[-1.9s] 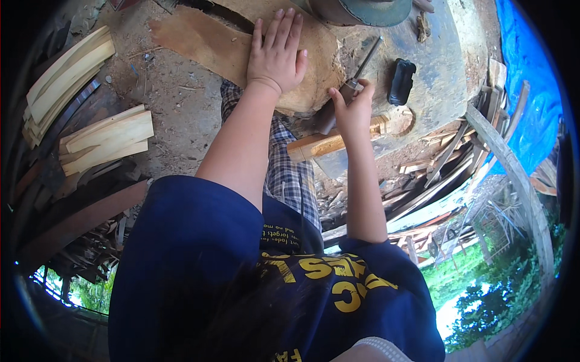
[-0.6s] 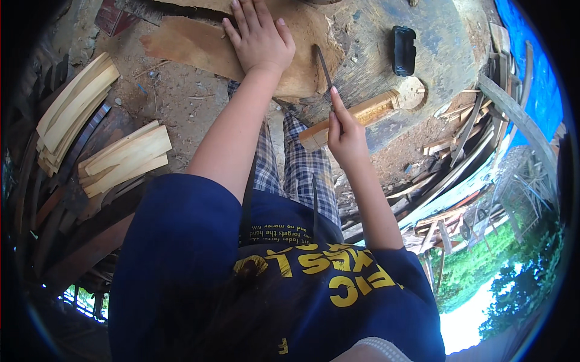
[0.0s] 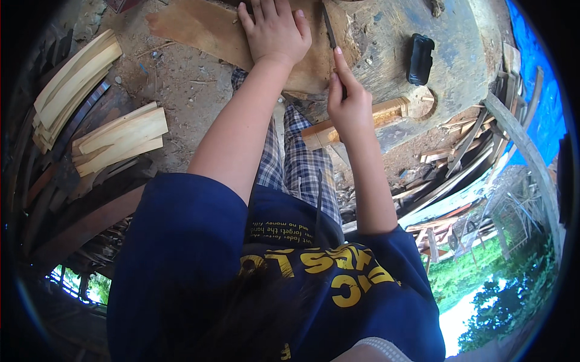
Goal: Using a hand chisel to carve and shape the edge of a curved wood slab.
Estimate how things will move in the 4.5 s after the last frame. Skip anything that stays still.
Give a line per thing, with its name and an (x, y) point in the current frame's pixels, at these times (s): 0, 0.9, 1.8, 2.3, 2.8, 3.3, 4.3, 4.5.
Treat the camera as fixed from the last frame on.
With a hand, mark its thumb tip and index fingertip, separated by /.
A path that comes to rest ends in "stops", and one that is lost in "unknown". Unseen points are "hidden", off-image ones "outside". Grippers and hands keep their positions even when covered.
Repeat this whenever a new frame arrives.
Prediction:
wooden-handled chisel: (337, 62) (343, 91) (350, 97) (345, 101) (322, 93) (323, 88) (292, 66) (295, 68)
forked wood slab with a split: (249, 34) hidden (245, 33) (247, 33) (248, 33) (250, 32) (254, 20) (256, 19)
right hand: (333, 82)/(338, 54) (337, 112)/(345, 85) (346, 118)/(353, 91) (341, 122)/(347, 97) (310, 111)/(324, 89) (311, 105)/(330, 82) (275, 77)/(299, 65) (276, 77)/(302, 63)

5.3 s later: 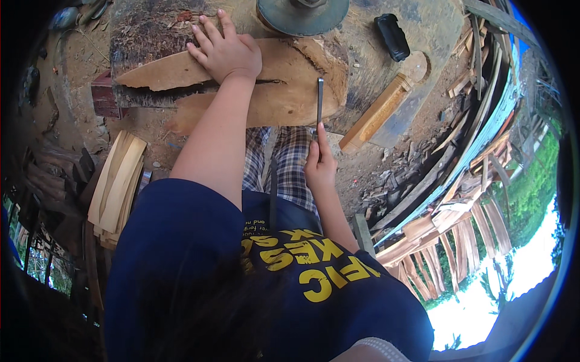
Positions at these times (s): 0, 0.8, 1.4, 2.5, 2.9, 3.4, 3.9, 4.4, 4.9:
wooden-handled chisel: (319, 125) (319, 113) (320, 112) (304, 104) (405, 116) (323, 112) (306, 109) (320, 105) (353, 82)
right hand: (312, 145)/(320, 125) (314, 124)/(324, 102) (320, 114)/(322, 94) (311, 108)/(318, 87) (412, 128)/(424, 105) (319, 125)/(327, 103) (305, 112)/(312, 93) (318, 109)/(320, 91) (358, 86)/(353, 66)

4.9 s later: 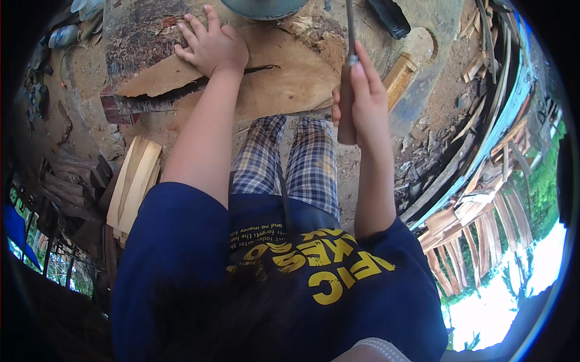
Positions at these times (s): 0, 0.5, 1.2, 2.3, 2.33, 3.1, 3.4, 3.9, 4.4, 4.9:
wooden-handled chisel: (351, 63) (332, 85) (334, 93) (345, 112) (345, 111) (339, 94) (349, 112) (347, 87) (355, 115) (348, 109)
forked wood slab with a split: (246, 74) (251, 76) (261, 82) (268, 89) (268, 89) (273, 90) stops
left hand: (220, 27)/(212, 13) (224, 25)/(212, 6) (242, 31)/(221, 10) (252, 39)/(239, 21) (251, 39)/(239, 21) (254, 39)/(242, 21) (254, 40)/(242, 23) (253, 40)/(241, 23) (255, 45)/(243, 27) (252, 41)/(242, 26)
right hand: (356, 67)/(351, 47) (335, 103)/(334, 81) (332, 104)/(334, 82) (341, 120)/(343, 104) (343, 120)/(345, 104) (339, 96)/(339, 82) (346, 119)/(346, 104) (347, 96)/(349, 81) (356, 122)/(356, 106) (348, 118)/(349, 101)

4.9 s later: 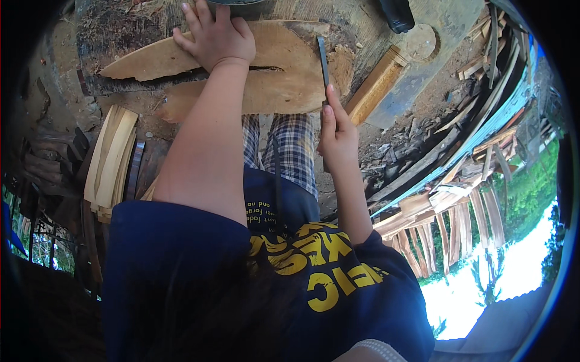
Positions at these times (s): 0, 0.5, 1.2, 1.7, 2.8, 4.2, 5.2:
wooden-handled chisel: (326, 98) (329, 91) (337, 95) (341, 98) (346, 93) (341, 90) (356, 52)
forked wood slab with a split: (248, 72) (248, 73) (250, 72) (250, 75) (248, 72) (245, 70) (239, 64)
left hand: (229, 18)/(220, 1) (230, 21)/(220, 4) (230, 21)/(220, 7) (232, 19)/(220, 6) (224, 20)/outside (226, 16)/outside (217, 12)/outside
right hand: (326, 108)/(329, 89) (328, 106)/(329, 88) (337, 101)/(339, 82) (341, 110)/(341, 92) (348, 95)/(345, 79) (344, 87)/(343, 71) (325, 52)/(344, 60)

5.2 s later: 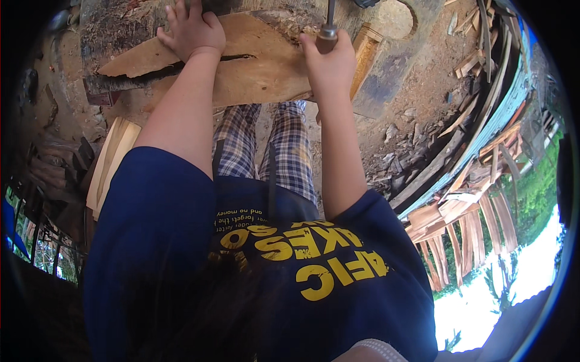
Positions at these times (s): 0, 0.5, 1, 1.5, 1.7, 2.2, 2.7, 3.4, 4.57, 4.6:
wooden-handled chisel: (328, 33) (345, 4) (356, 74) (306, 42) (312, 32) (349, 42) (359, 74) (315, 116) (321, 183) (319, 184)
forked wood slab with a split: (223, 62) (229, 62) (227, 63) (227, 64) (228, 64) (230, 66) (231, 66) (229, 63) (190, 68) (190, 67)
left hand: (201, 14)/outside (207, 15)/outside (206, 18)/(193, 2) (210, 17)/outside (211, 17)/outside (213, 16)/outside (212, 16)/outside (216, 11)/outside (121, 99)/(104, 61) (125, 103)/(108, 66)
right hand: (295, 35)/(319, 44) (321, 8)/(341, 10) (328, 75)/(342, 69) (302, 54)/(309, 38) (307, 47)/(315, 30) (324, 55)/(333, 41) (339, 79)/(358, 81) (302, 136)/(314, 107) (312, 204)/(313, 184) (312, 203)/(313, 182)

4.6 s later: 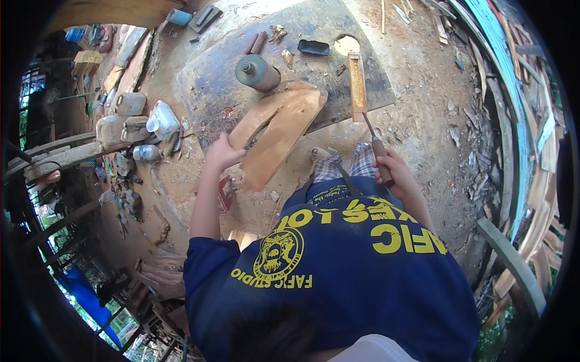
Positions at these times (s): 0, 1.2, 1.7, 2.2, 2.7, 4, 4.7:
wooden-handled chisel: (377, 146) (343, 118) (342, 117) (346, 117) (352, 112) (345, 111) (346, 101)
forked wood slab with a split: (275, 127) (299, 131) (302, 133) (303, 130) (304, 130) (303, 129) (299, 126)
left hand: (244, 152)/(227, 137) (285, 167)/(262, 157) (290, 167)/(267, 158) (290, 168)/(267, 159) (292, 170)/(267, 159) (292, 167)/(267, 158) (288, 167)/(266, 158)
right hand: (380, 159)/(376, 152) (344, 115)/(342, 111) (341, 123)/(343, 111) (348, 116)/(345, 110) (354, 111)/(350, 110) (347, 111)/(347, 104) (343, 93)/(341, 95)

